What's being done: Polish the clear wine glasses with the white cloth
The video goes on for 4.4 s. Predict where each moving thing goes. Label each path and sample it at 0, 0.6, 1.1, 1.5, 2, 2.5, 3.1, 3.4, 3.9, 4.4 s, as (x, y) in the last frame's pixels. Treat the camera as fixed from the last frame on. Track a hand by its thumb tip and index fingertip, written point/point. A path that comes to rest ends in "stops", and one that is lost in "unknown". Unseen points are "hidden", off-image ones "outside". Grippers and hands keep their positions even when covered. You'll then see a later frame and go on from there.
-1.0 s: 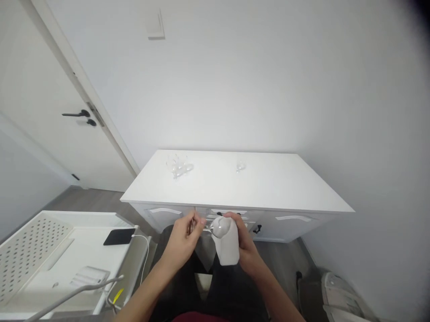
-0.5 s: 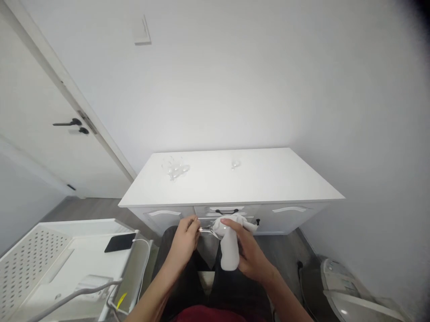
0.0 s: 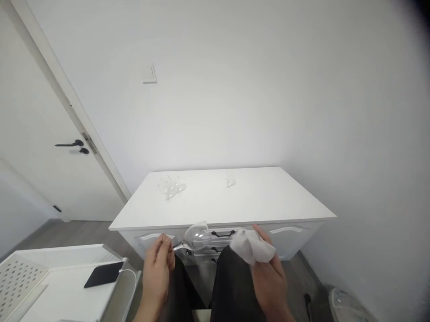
white cloth: (251, 246) (219, 256) (220, 242) (216, 252) (204, 252) (217, 246) (207, 281) (208, 288) (209, 301) (205, 264)
clear wine glass: (194, 239) (209, 244) (212, 251) (216, 244) (212, 243) (226, 240) (210, 258) (221, 278) (207, 263) (203, 262)
left hand: (175, 237)/(169, 253) (194, 248)/(189, 261) (196, 248)/(191, 263) (198, 250)/(195, 264) (211, 262)/(206, 277) (204, 248)/(201, 239) (221, 261)/(220, 250) (233, 310)/(233, 286) (217, 267)/(218, 256) (215, 268)/(212, 255)
right hand: (254, 249)/(251, 233) (223, 246)/(227, 220) (210, 242)/(217, 234) (204, 250)/(223, 230) (197, 258)/(207, 238) (212, 243)/(216, 237) (199, 269)/(199, 263) unknown

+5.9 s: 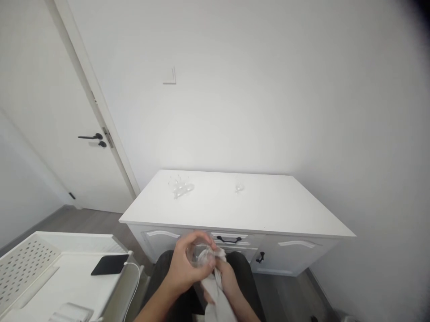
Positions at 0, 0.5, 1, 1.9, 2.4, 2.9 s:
white cloth: hidden hidden (229, 252) (254, 212) (253, 201) (252, 203)
clear wine glass: (201, 255) (206, 266) (200, 248) (258, 204) (251, 187) (250, 186)
left hand: (216, 258)/(210, 246) (205, 292)/(204, 261) (194, 247)/(190, 232) (208, 252)/(206, 246) unknown

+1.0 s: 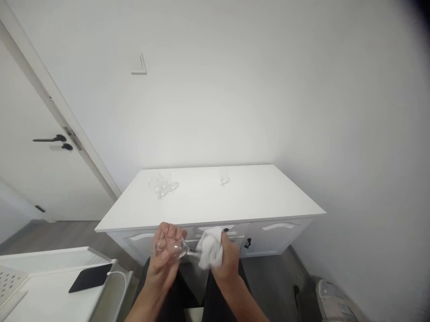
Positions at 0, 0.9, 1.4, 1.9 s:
white cloth: (211, 248) (238, 203) (237, 192) (236, 194)
clear wine glass: (179, 250) (241, 194) (235, 179) (233, 178)
left hand: (169, 251)/(167, 235) (189, 252)/(187, 246) unknown
right hand: (215, 244)/(215, 230) (233, 201)/(232, 201) (232, 186)/(235, 184) (232, 186)/(237, 184)

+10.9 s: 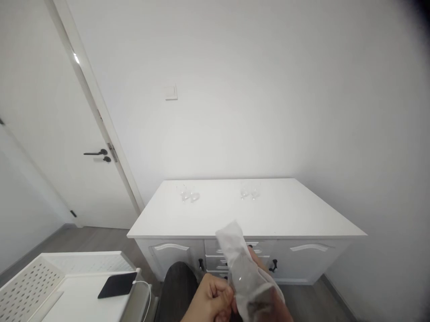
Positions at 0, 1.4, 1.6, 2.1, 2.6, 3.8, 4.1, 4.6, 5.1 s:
white cloth: (243, 267) (226, 277) (230, 274) (235, 274) (225, 302) (230, 311) (218, 303) (234, 280) (240, 282)
clear wine glass: (253, 292) (217, 255) (221, 263) (231, 262) (219, 268) (210, 279) (204, 270) (210, 280) (213, 269)
left hand: (234, 294)/(223, 318) (226, 268)/(221, 297) (230, 274)/(233, 283) unknown
right hand: (267, 290)/(245, 256) (225, 273)/(221, 258) (227, 272)/(223, 255) (243, 274)/(238, 259) (220, 293)/(217, 283) (212, 310)/(204, 321) (231, 279)/(220, 281) (236, 269)/(229, 268) (244, 271)/(238, 269)

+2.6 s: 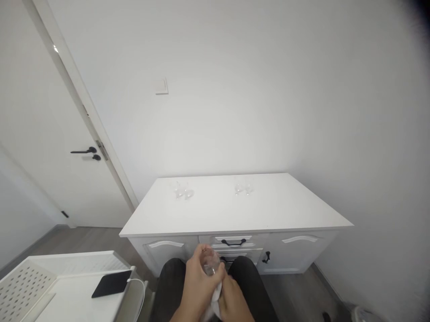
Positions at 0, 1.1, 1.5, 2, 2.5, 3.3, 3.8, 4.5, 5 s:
white cloth: (216, 298) (220, 307) (208, 300) (226, 276) (231, 277) (218, 277) (244, 260) (227, 286) (234, 267)
clear wine glass: (210, 265) (200, 277) (194, 268) (200, 278) (204, 266) (205, 250) (210, 260) (220, 282) (223, 265)
left hand: (224, 265)/(216, 252) (208, 278)/(208, 263) (208, 262)/(203, 256) (208, 271)/(203, 267) (207, 263)/(203, 254) (210, 243)/(203, 230) (218, 266)/(209, 243) (218, 291)/(228, 269) (213, 279)/(212, 271)
right hand: (212, 289)/(209, 280) (202, 307)/(194, 318) (222, 275)/(211, 278) (227, 266)/(221, 264) (235, 267)/(229, 265) (216, 258)/(212, 269) (250, 245)/(240, 252) (228, 296)/(218, 259) (234, 267)/(231, 253)

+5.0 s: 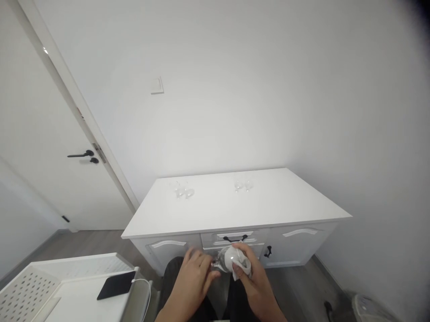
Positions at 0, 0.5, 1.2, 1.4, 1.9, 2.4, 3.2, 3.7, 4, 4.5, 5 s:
white cloth: (237, 261) (237, 260) (237, 257) (234, 249) (237, 249) (231, 248) (236, 254) (239, 258) (236, 256) (237, 253) (223, 258)
clear wine glass: (226, 260) (225, 250) (236, 265) (236, 258) (236, 258) (238, 257) (244, 265) (235, 268) (236, 271) (234, 256) (234, 251)
left hand: (217, 274)/(215, 266) (219, 263)/(216, 280) (233, 283)/(226, 303) (225, 277)/(228, 288) (230, 278)/(223, 300) (228, 276)/(221, 299) (225, 282)/(218, 301) (230, 280)/(230, 295) (227, 280)/(215, 299) (229, 275)/(229, 292) (223, 270)/(227, 283)

